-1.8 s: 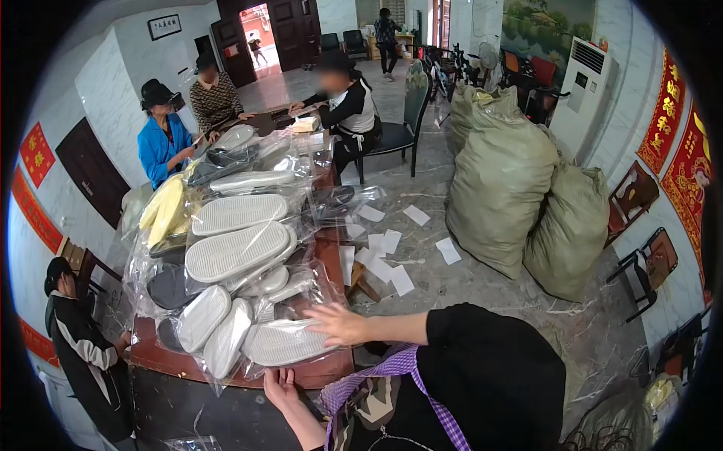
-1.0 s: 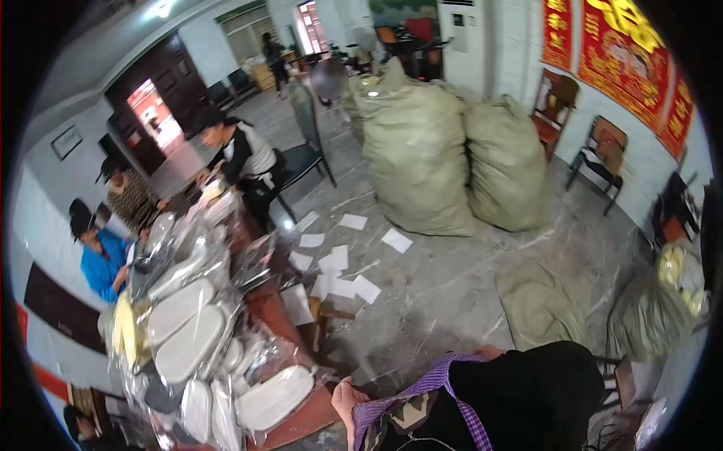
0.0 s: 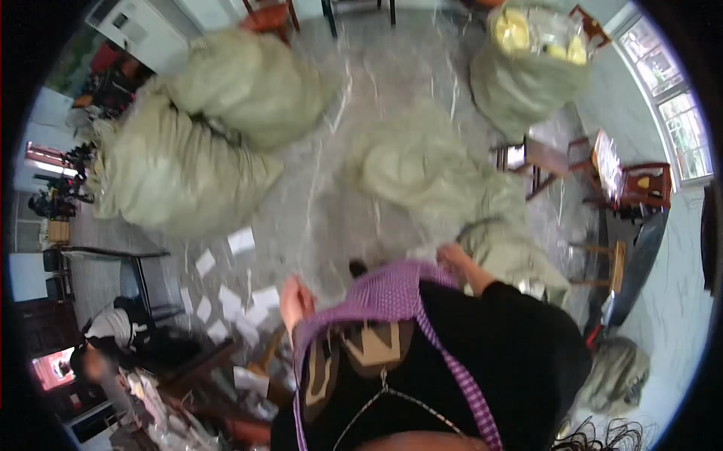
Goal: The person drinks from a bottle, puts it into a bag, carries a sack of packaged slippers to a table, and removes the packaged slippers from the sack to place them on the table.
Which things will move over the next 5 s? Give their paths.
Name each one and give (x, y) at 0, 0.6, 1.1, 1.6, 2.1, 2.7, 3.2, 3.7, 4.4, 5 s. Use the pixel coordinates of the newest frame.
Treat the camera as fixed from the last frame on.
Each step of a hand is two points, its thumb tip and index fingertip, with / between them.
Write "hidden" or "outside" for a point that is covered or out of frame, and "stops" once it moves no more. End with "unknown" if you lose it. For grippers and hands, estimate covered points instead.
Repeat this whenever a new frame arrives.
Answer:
left hand: (296, 283)/(302, 286) (300, 192)/(306, 191) (308, 112)/(311, 116) (274, 81)/(274, 87) (288, 17)/(289, 19) (303, 15)/(304, 16) (319, 7)/(317, 9) outside outside outside
right hand: (439, 251)/(439, 257) (450, 257)/(448, 258) (445, 122)/(443, 125) (366, 49)/(367, 50) (422, 69)/(425, 73) (415, 14)/(416, 16) outside outside outside outside

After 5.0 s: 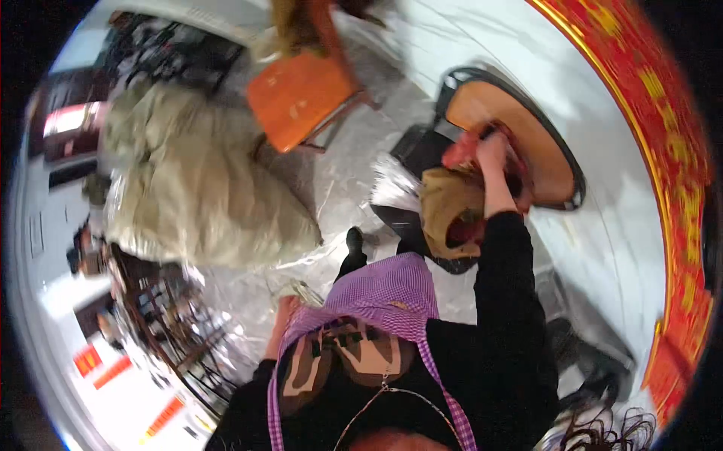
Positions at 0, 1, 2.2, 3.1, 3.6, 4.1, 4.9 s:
black and red flip-top bottle: hidden (200, 386) (219, 450) (209, 427) (218, 436) (201, 449) outside
left hand: (300, 298)/(299, 298) (228, 373)/(195, 367) (225, 435)/(225, 444) (217, 424)/(204, 425) (219, 431)/(205, 425) (199, 440)/(183, 438) outside
right hand: (482, 140)/(492, 135) (204, 407)/(179, 401) outside outside outside outside unknown

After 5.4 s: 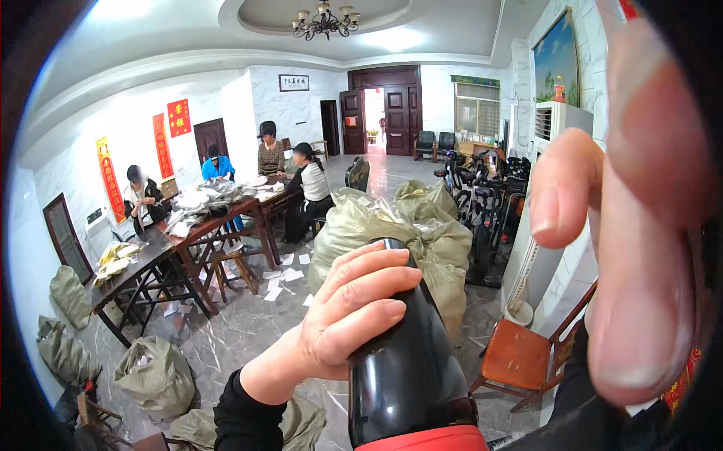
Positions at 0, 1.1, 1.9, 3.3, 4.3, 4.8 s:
black and red flip-top bottle: (407, 366) hidden (399, 344) (413, 395) (621, 450) outside
right hand: (618, 264)/(623, 122) (625, 261)/(618, 116) (623, 260)/(608, 113) (417, 380)/(416, 362) unknown

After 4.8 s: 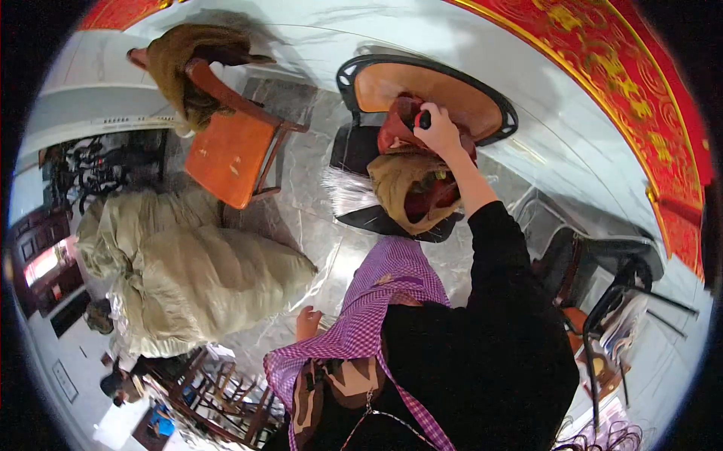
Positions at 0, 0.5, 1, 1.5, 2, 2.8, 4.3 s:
left hand: (320, 313)/(312, 307) (323, 329)/(320, 326) (358, 357)/(358, 355) (414, 410)/(422, 406) (415, 439)/(422, 421) (419, 427)/(415, 421) (362, 435)/(360, 427)
right hand: (418, 128)/(426, 108) (381, 121)/(386, 104) (379, 135)/(378, 124) (311, 270)/(310, 264) (281, 371)/(281, 368) (289, 396)/(290, 396) (278, 423)/(279, 421)

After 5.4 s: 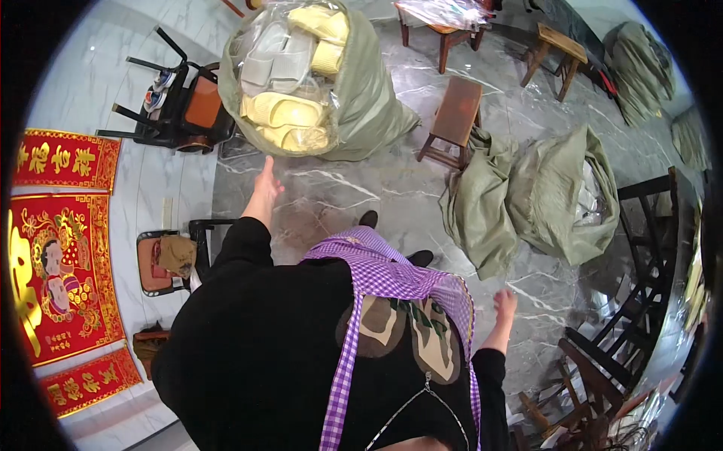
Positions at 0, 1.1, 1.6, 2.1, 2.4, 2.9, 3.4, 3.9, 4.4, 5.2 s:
open green woven sack of packaged slippers: (311, 81) (299, 79) (298, 110) (319, 201) (334, 254) (368, 339) (398, 410) (406, 426) (445, 444) (562, 439)
left hand: (270, 155)/(270, 168) (224, 132)/(233, 131) (224, 184)/(235, 181) (286, 320)/(284, 313) (317, 380)/(320, 372) (424, 445)/(416, 440) outside outside outside unknown
right hand: (500, 289)/(497, 292) (335, 81)/(336, 84) (348, 107)/(345, 110) (405, 226)/(404, 233) (424, 294)/(417, 294) (473, 359)/(472, 354) (471, 422)/(471, 409) (454, 424)/(457, 409) outside/(514, 439) unknown

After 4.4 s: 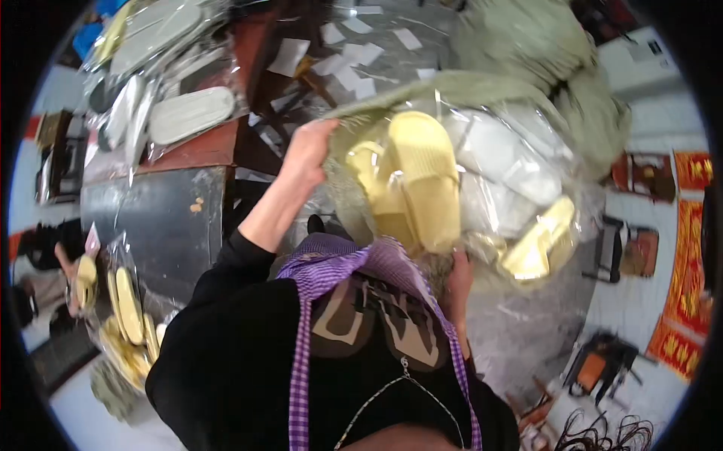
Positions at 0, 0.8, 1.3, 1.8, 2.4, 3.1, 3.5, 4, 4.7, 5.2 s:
open green woven sack of packaged slippers: (458, 180) (326, 145) (336, 157) (336, 163) stops
pair of yellow slippers in clear plastic: (409, 180) (409, 180) (409, 180) (409, 180) (224, 194) (279, 158) (215, 143) (156, 209) (158, 214) (175, 211)
left hand: (337, 121)/(346, 122) (179, 125)/(189, 121) (203, 173)/(191, 165) (268, 258)/(251, 237) (200, 227)/(210, 228) (221, 240)/(194, 210) (148, 165)/(144, 149) (139, 237)/(139, 230) (135, 232)/(135, 237) (160, 240)/(162, 232)
right hand: (456, 247)/(447, 241) (258, 215)/(267, 220) (291, 252)/(300, 249) (312, 267)/(303, 243) (224, 235)/(197, 191) (242, 91)/(240, 86) (195, 110)/(200, 95) (242, 188)/(240, 173) (273, 211)/(272, 202) (275, 218)/(273, 210)

